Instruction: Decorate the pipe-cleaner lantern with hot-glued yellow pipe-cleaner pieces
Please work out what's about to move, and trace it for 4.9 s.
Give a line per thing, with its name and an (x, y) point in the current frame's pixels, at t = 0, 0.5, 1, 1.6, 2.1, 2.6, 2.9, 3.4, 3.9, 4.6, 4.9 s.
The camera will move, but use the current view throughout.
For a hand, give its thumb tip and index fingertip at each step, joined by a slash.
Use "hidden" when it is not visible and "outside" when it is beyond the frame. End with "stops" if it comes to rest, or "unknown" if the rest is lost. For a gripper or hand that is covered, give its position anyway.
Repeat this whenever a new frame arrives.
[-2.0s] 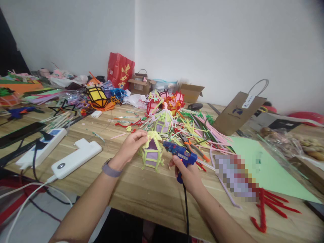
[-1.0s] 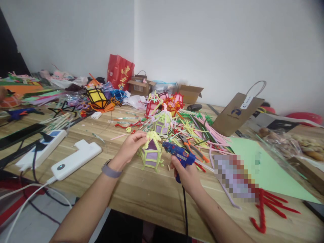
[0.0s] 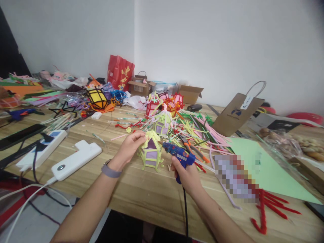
yellow and purple pipe-cleaner lantern: (151, 151) (151, 151) (151, 151) (150, 150) (150, 150) (150, 149) (149, 149) (149, 149) (145, 145) stops
blue hot glue gun: (180, 155) (180, 155) (180, 155) (180, 155) (180, 155) (180, 154) (180, 154) (179, 154) (181, 154) (181, 182) (180, 178)
left hand: (147, 138)/(148, 139) (147, 137)/(147, 139) (146, 137)/(147, 138) (146, 136)/(146, 137) (145, 136)/(146, 137) (145, 136)/(146, 137) (144, 135)/(145, 137) (145, 135)/(145, 137) (140, 133)/(140, 134) stops
right hand: (171, 155)/(174, 169) (171, 155)/(174, 169) (172, 155)/(173, 169) (171, 155)/(175, 168) (172, 154)/(175, 169) (171, 155)/(176, 169) (171, 155)/(173, 168) (171, 155)/(175, 168) (173, 153)/(173, 161) (180, 189)/(181, 193) (179, 182)/(196, 189)

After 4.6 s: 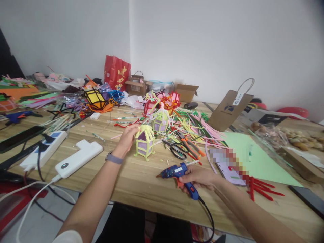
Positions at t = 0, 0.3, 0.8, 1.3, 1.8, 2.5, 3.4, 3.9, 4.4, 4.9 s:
left hand: (140, 130)/(140, 131) (138, 130)/(138, 132) (137, 131)/(136, 135) (146, 140)/(147, 139) (140, 138)/(140, 141) (145, 135)/(144, 135) (145, 134)/(140, 133) (145, 134)/(142, 133) (144, 140)/(145, 141) (146, 132)/(144, 131)
right hand: (178, 179)/(179, 183) (177, 174)/(193, 179) (185, 170)/(182, 172) (191, 188)/(183, 182) (159, 147)/(154, 142) (149, 143)/(147, 143) (149, 143)/(147, 144) (145, 143)/(147, 143) stops

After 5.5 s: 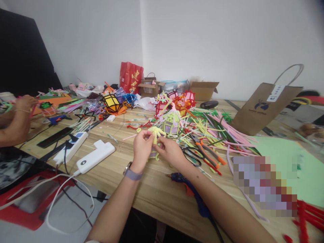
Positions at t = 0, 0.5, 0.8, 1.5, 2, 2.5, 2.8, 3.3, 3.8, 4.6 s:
left hand: (154, 135)/(152, 134) (153, 135)/(152, 133) (152, 142)/(153, 144) (153, 141)/(153, 146) (154, 143)/(152, 150) (156, 136)/(154, 143) (158, 136)/(156, 141) (161, 137)/(160, 145) (157, 138)/(151, 137) (144, 128)/(144, 132)
right hand: (155, 146)/(157, 148) (154, 146)/(156, 148) (155, 146)/(156, 147) (156, 149)/(155, 145) (158, 147)/(157, 148) (158, 148)/(155, 141) (169, 135)/(168, 141) (163, 139)/(162, 145) (161, 140)/(162, 145) (163, 142)/(162, 145)

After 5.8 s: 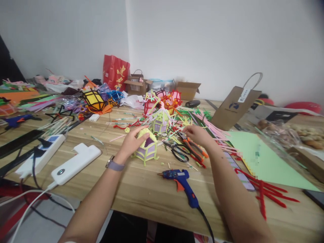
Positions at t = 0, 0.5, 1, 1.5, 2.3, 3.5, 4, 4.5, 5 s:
yellow and purple pipe-cleaner lantern: (147, 146) (148, 145) (148, 146) (146, 145) (148, 146) (152, 149) (152, 148) (152, 149) (145, 142)
thin wooden stick: hidden hidden hidden hidden (174, 136) (153, 123) (153, 123) (166, 128) (189, 158)
left hand: (148, 134)/(148, 127) (147, 132)/(146, 126) (147, 132)/(146, 127) (146, 132)/(146, 128) (146, 131)/(148, 128) (149, 134)/(152, 128) (149, 135)/(151, 129) (150, 135)/(155, 134) (185, 154)/(190, 156)
right hand: (187, 132)/(184, 134) (184, 143)/(181, 144) (169, 150)/(168, 152) (203, 138)/(202, 141) (172, 129)/(172, 133) (150, 125)/(149, 123) (150, 125)/(148, 124) (164, 124)/(162, 123) (186, 145)/(179, 146)

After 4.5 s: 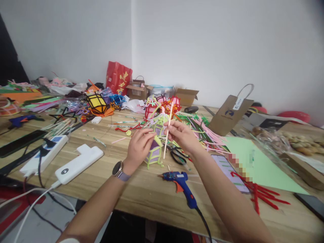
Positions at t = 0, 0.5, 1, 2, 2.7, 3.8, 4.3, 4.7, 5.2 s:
yellow and purple pipe-cleaner lantern: (154, 151) (145, 139) stops
blue hot glue gun: (180, 181) (180, 181) (180, 181) (180, 181) (179, 181) (195, 156) stops
thin wooden stick: (168, 131) (188, 159) (169, 150) (162, 146) (155, 149) (163, 148) stops
short yellow pipe-cleaner piece: hidden hidden hidden (179, 140) (185, 154) stops
left hand: (153, 138)/(157, 136) (185, 155)/(190, 157) (166, 153)/(166, 156) (162, 146)/(166, 143) (160, 142)/(163, 139) (163, 149)/(166, 149) stops
right hand: (167, 127)/(164, 127) (185, 147)/(179, 148) (190, 151)/(188, 153) (179, 138)/(178, 139) (188, 195)/(189, 194) (186, 158)/(185, 164) (186, 158)/(186, 163) (187, 157)/(188, 161) (188, 156)/(189, 161)

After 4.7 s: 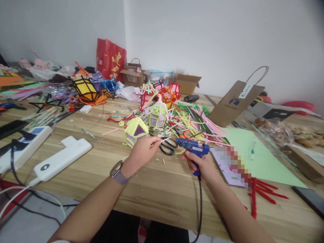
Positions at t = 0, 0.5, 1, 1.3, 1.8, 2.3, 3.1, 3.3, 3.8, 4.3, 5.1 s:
blue hot glue gun: (194, 149) (195, 149) (195, 149) (195, 149) (195, 149) (195, 149) (169, 165) (173, 171) (179, 176) stops
thin wooden stick: (158, 141) (159, 141) (158, 142) (159, 142) (159, 142) (159, 141) (159, 135) (162, 136) (169, 133) (168, 133) (168, 137)
short yellow pipe-cleaner piece: (181, 152) (181, 152) (181, 152) (181, 152) (181, 152) (181, 152) (181, 152) (181, 152) (185, 151) (185, 138) (183, 138)
left hand: (160, 142)/(164, 144) (159, 142)/(163, 144) (160, 143)/(163, 145) (159, 143)/(162, 145) (160, 143)/(163, 145) (160, 142)/(163, 145) (158, 136)/(161, 134) (161, 138)/(164, 136) (169, 135)/(173, 134) (168, 136)/(170, 133) (170, 139)/(172, 136)
right hand: (184, 151)/(185, 155) (185, 151)/(186, 155) (185, 151)/(185, 160) (185, 150)/(186, 161) (184, 150)/(188, 162) (184, 151)/(189, 162) (179, 187)/(168, 171) (179, 187)/(174, 180) (186, 150)/(182, 150) (188, 138)/(184, 137) (188, 138)/(185, 140)

